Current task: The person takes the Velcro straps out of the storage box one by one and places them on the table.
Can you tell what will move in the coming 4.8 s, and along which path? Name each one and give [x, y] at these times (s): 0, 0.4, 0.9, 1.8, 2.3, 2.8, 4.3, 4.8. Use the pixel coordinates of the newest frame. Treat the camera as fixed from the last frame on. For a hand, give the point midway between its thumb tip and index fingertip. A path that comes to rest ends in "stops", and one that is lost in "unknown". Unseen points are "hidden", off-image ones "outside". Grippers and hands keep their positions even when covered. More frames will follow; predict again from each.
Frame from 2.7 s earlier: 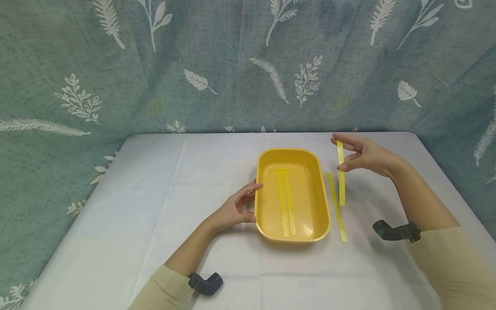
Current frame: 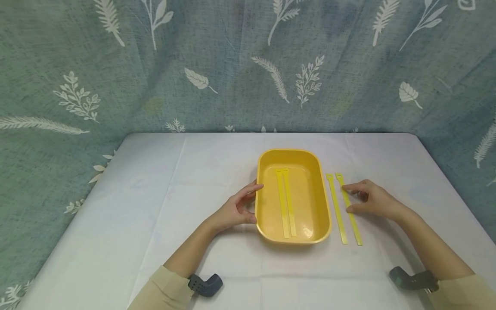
yellow Velcro strap: [290, 202] [290, 202] [290, 202] [290, 202] [290, 202] [290, 202] [271, 202] [269, 203]
right hand: [334, 198] [334, 194] [325, 187] [295, 168] [278, 165] [267, 162] [263, 178] [259, 180]

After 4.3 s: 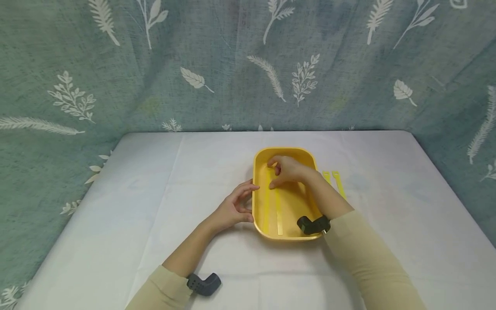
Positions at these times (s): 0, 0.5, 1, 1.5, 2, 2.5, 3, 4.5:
yellow Velcro strap: [267, 201] [266, 201] [260, 190] [267, 180] [267, 178] [269, 173] [276, 164] [328, 162]
right hand: [260, 176] [256, 179] [251, 168] [251, 153] [251, 154] [253, 150] [260, 140] [313, 137]

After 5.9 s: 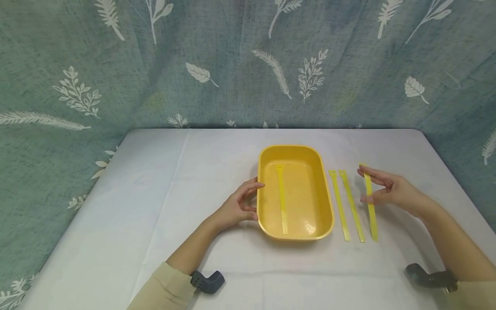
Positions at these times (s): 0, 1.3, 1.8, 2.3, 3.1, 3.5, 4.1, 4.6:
yellow Velcro strap: [370, 202] [364, 205] [362, 204] [359, 199] stops
right hand: [351, 182] [350, 195] [349, 193] [349, 190] [345, 159] [329, 148] [300, 139] [278, 143]

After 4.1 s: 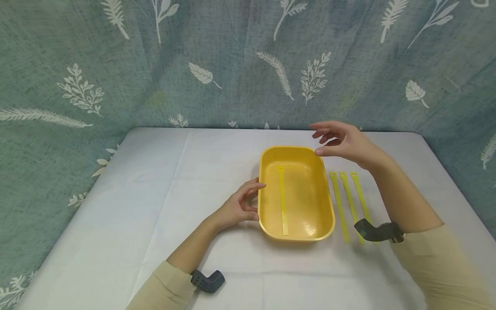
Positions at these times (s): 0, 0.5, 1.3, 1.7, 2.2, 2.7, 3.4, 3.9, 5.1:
yellow Velcro strap: [283, 201] [283, 201] [283, 201] [284, 201] [276, 199] [275, 200] [270, 193] [286, 183] [290, 165]
right hand: [303, 140] [281, 144] [271, 168] [271, 174] [265, 175] [263, 177] [258, 168] [261, 154] [273, 141]

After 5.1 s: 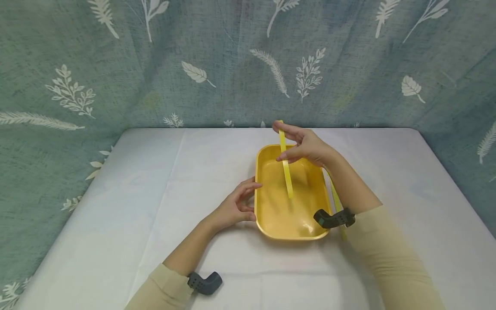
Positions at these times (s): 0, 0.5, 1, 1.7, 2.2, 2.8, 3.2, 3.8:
yellow Velcro strap: [285, 164] [306, 152] [335, 147] [374, 169] [391, 188] [379, 208] [378, 204] [375, 205]
right hand: [268, 140] [291, 126] [320, 120] [357, 142] [373, 164] [359, 185] [357, 185] [356, 189]

